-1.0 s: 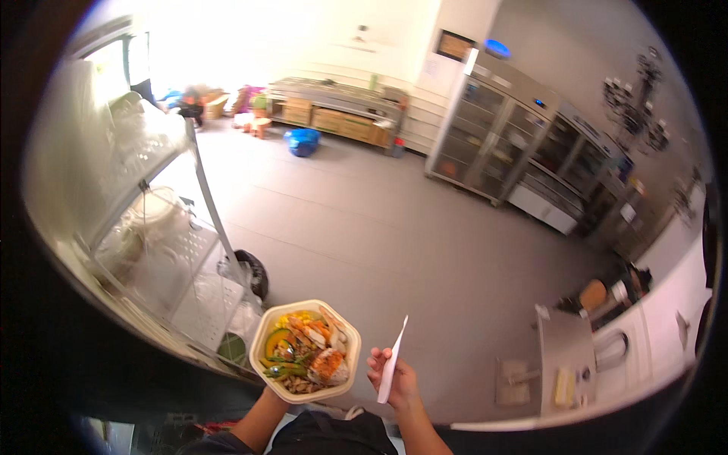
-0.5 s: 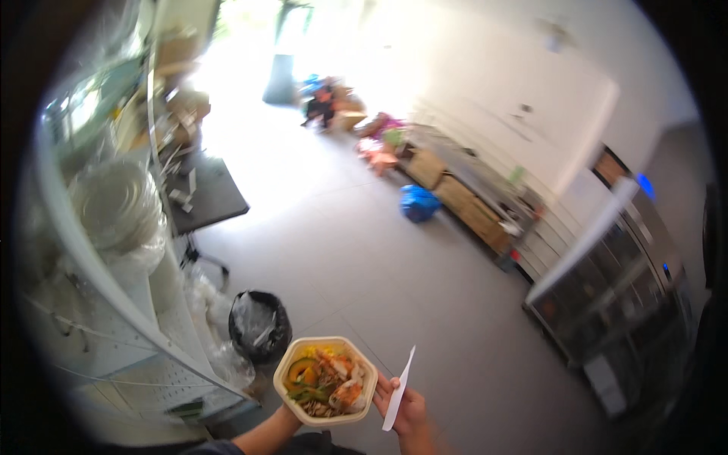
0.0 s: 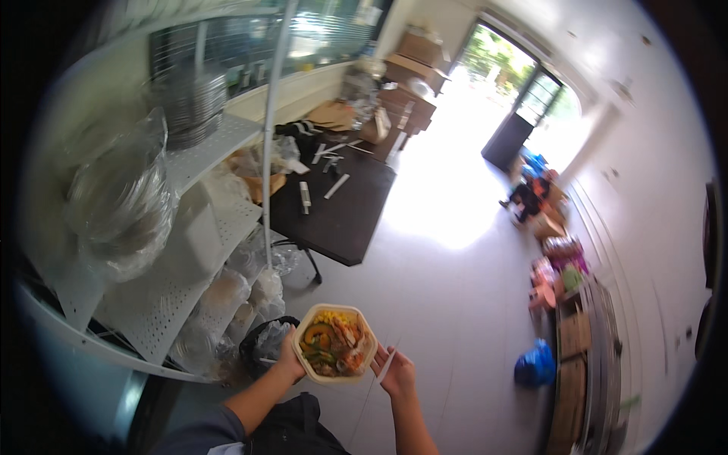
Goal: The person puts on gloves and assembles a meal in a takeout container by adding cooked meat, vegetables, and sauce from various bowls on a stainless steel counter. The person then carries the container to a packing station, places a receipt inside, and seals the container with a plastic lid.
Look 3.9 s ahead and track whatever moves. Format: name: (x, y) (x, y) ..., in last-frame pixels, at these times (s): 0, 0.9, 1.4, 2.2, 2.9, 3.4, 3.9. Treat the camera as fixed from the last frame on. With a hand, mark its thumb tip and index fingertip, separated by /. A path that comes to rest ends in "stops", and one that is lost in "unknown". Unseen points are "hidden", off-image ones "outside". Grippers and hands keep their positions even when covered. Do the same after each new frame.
hexagonal takeout container of food: (336, 344) (343, 205) (339, 181) stops
white paper receipt: (387, 364) (362, 198) (352, 173) (347, 166) stops
clear plastic lid: hidden hidden hidden hidden (253, 195) (342, 170) (340, 171)
right hand: (395, 350)/(389, 351) (366, 192)/(365, 194) (357, 164)/(357, 167) (313, 235)/(312, 237) (310, 215)/(302, 183) (356, 155)/(354, 158) (342, 160)/(338, 164)

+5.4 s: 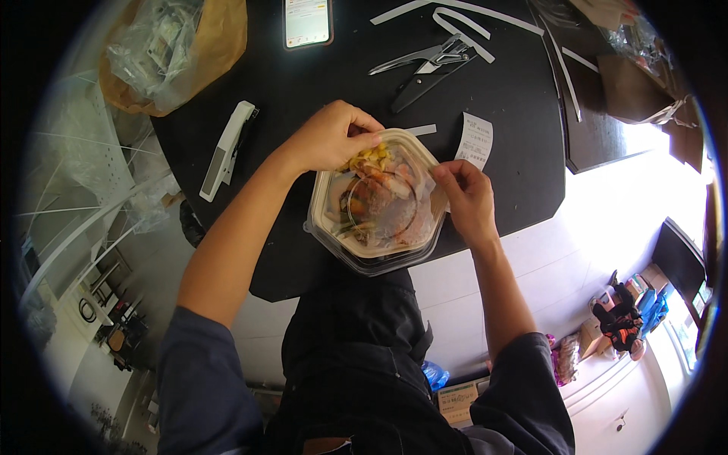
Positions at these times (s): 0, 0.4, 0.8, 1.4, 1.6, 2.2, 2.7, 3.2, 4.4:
hexagonal takeout container of food: (379, 195) (379, 195) (376, 209) (374, 214) (370, 208) (359, 207) (341, 222) (345, 220) (340, 214)
clear plastic lid: (374, 209) (371, 218) (368, 224) (368, 232) (363, 225) (355, 221) (345, 222) (350, 216) (340, 214)
strip of white printed sealing tape: hidden hidden hidden hidden hidden hidden outside outside (513, 27)
left hand: (379, 140)/(381, 136) (332, 169)/(328, 169) (324, 177)/(322, 180) (316, 215)/(319, 221) (333, 235)/(332, 233) (325, 226)/(325, 220) (277, 232)/(288, 237) (276, 225)/(268, 222) outside
right hand: (437, 169)/(437, 172) (441, 208)/(439, 210) (438, 215)/(433, 218) (425, 235)/(422, 235) (423, 230)/(421, 230) (414, 216)/(415, 217) (392, 219)/(397, 221) (398, 179)/(402, 176) (522, 113)/(523, 134)

